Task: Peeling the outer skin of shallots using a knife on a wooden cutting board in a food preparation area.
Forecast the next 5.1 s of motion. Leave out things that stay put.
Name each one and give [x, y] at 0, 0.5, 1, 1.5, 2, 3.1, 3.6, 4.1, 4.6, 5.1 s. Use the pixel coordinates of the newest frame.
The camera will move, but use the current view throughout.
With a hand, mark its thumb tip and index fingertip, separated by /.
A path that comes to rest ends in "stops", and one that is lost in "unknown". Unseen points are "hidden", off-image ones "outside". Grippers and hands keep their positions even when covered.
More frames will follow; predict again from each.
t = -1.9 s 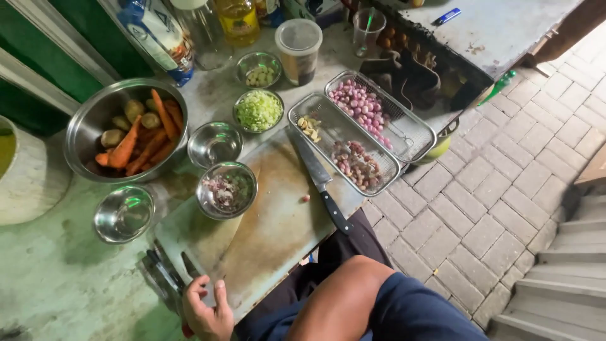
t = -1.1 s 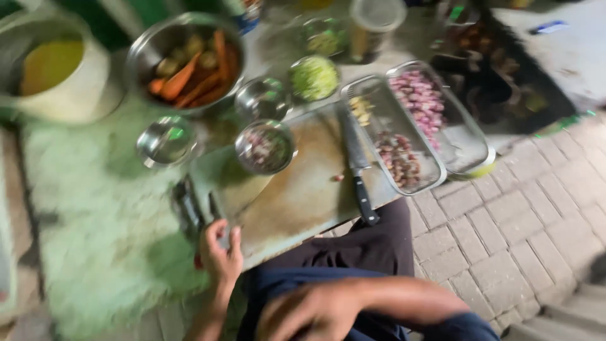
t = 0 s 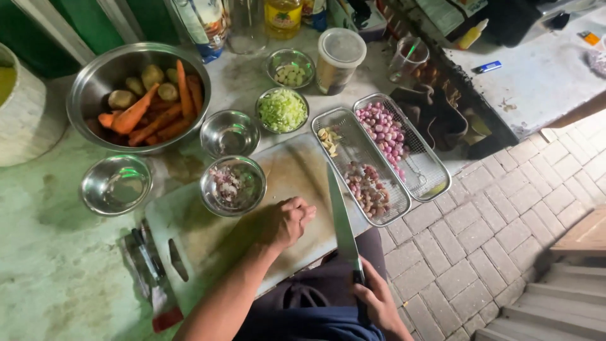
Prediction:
black-handled chef's knife: [346, 241] [342, 239] [347, 242] [342, 242] [345, 245] [333, 252] [333, 253] [332, 258] [330, 259] [339, 257]
small pink shallot: [312, 213] [311, 213] [313, 217] [311, 214] [312, 210] [308, 212] [309, 211] [305, 205] [298, 200] [304, 211]
left hand: [312, 214]/[310, 215] [310, 212]/[311, 212] [312, 215]/[311, 218] [311, 214]/[309, 216] [307, 207]/[306, 215] [304, 211]/[303, 204] [307, 208]/[302, 206] [303, 208]/[302, 200] [299, 201]/[295, 197] [298, 198]/[300, 199]
right hand: [355, 285]/[352, 254] [349, 275]/[348, 257] [353, 279]/[353, 261] [349, 280]/[348, 261] [350, 279]/[350, 260] [345, 285]/[342, 268] [344, 284]/[341, 268] [347, 284]/[339, 272] [343, 285]/[337, 274] [349, 283]/[345, 271]

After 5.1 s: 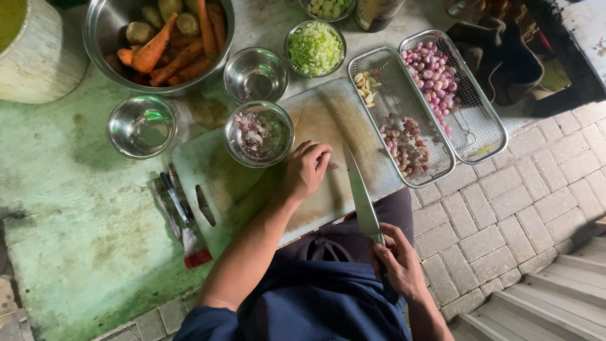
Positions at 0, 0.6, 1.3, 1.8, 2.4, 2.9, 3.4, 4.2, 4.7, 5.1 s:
black-handled chef's knife: [366, 216] [364, 214] [364, 214] [364, 213] [363, 216] [367, 214] [383, 211] [380, 214] [377, 215] [373, 218]
small pink shallot: [332, 166] [336, 166] [331, 161] [330, 161] [339, 165] [350, 164] [331, 162] [331, 162] [333, 166] [335, 169]
left hand: [328, 152]/[330, 153] [337, 166]/[339, 164] [328, 150]/[326, 155] [310, 146]/[314, 149] [333, 171]/[334, 166] [352, 166]/[344, 164] [331, 155]/[326, 141] [310, 168]/[304, 171] [331, 163]/[329, 166] [331, 166]/[335, 167]
right hand: [376, 243]/[372, 231] [375, 242]/[370, 228] [372, 242]/[368, 228] [372, 243]/[369, 227] [373, 245]/[369, 229] [374, 249]/[373, 229] [387, 247]/[387, 227] [388, 249]/[387, 231] [384, 249]/[391, 216] [382, 247]/[384, 219]

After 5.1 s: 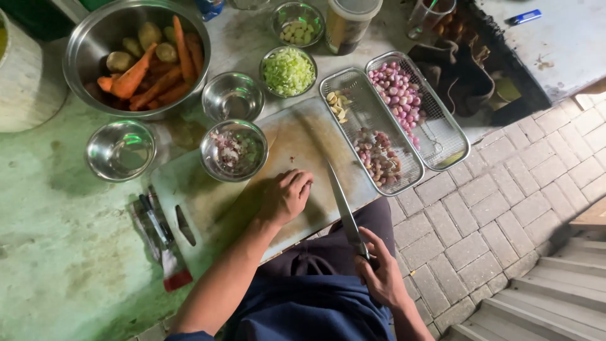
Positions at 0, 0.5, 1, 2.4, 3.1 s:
small pink shallot: [311, 183] [305, 182] [311, 181] [300, 174] hidden
left hand: [307, 181]/[310, 181] [306, 182]/[305, 178] [309, 184]/[308, 185] [300, 172]/[302, 176] [285, 160]/[289, 165]
right hand: [359, 257]/[360, 229] [353, 254]/[351, 228] [354, 257]/[353, 233] [355, 264]/[351, 241] [360, 266]/[357, 241]

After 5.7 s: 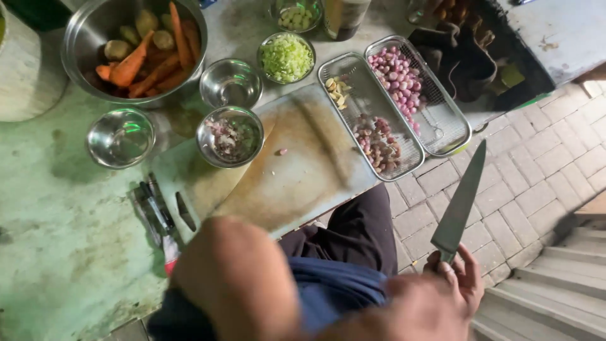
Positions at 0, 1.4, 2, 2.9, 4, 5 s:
black-handled chef's knife: [452, 227] [336, 223] [340, 240] [332, 231] [332, 227] [338, 237]
small pink shallot: [281, 152] [296, 178] [302, 177] stops
left hand: [421, 304]/[421, 322] [295, 180]/[298, 189] [298, 179]/[300, 187] [302, 182]/[303, 183] stops
right hand: [445, 264]/[457, 243] [349, 261]/[347, 230] [353, 276]/[348, 245] [348, 269]/[341, 237] [348, 264]/[341, 233] [359, 275]/[349, 243]

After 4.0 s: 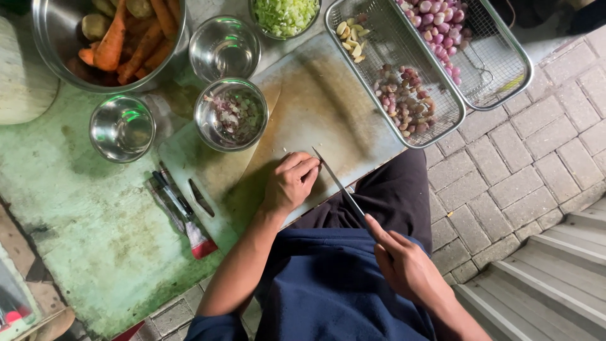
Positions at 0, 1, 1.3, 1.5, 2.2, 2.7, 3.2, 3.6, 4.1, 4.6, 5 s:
black-handled chef's knife: [356, 208] [363, 219] [351, 203] [344, 194] [361, 216] [356, 214] [359, 217] [363, 219] [361, 219] stops
right hand: [377, 248]/[367, 215] [389, 258]/[377, 224] [376, 242]/[365, 209] [370, 231]/[356, 198] [388, 257]/[377, 221] [380, 253]/[369, 218] [386, 256]/[374, 222] [389, 260]/[379, 225] [388, 260]/[377, 226] [387, 259]/[376, 224] [384, 258]/[374, 223]

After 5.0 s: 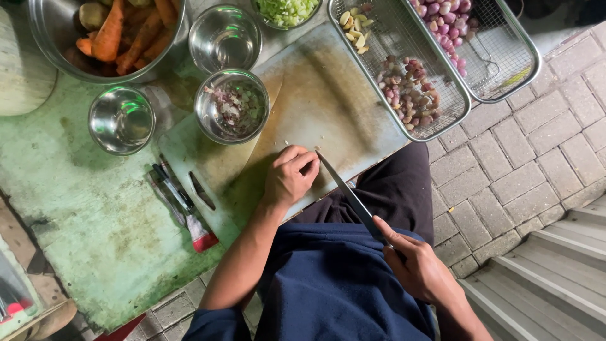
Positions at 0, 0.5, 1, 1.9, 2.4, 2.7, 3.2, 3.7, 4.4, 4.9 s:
black-handled chef's knife: [360, 210] [366, 208] [363, 212] [353, 199] [381, 204] [392, 203] [381, 202] [361, 190] [338, 158] [375, 209]
small pink shallot: [318, 156] [318, 156] [318, 156] [317, 156] [322, 156] [332, 155] [330, 159] [308, 156] hidden hidden
left hand: [314, 155]/[315, 161] [314, 156]/[317, 159] [314, 155]/[317, 157] [314, 155]/[316, 158] [308, 156]/[311, 147] [319, 160]/[324, 146] [325, 161]/[328, 146] [303, 160]/[309, 165] [225, 112]/[230, 98] [280, 153]/[284, 162]
right hand: [387, 250]/[377, 215] [392, 249]/[382, 215] [389, 252]/[378, 218] [378, 238]/[366, 203] [404, 240]/[389, 221] [414, 237]/[397, 223] [394, 234]/[381, 220] [384, 225]/[366, 211] [369, 199]/[351, 182] [399, 235]/[393, 203]

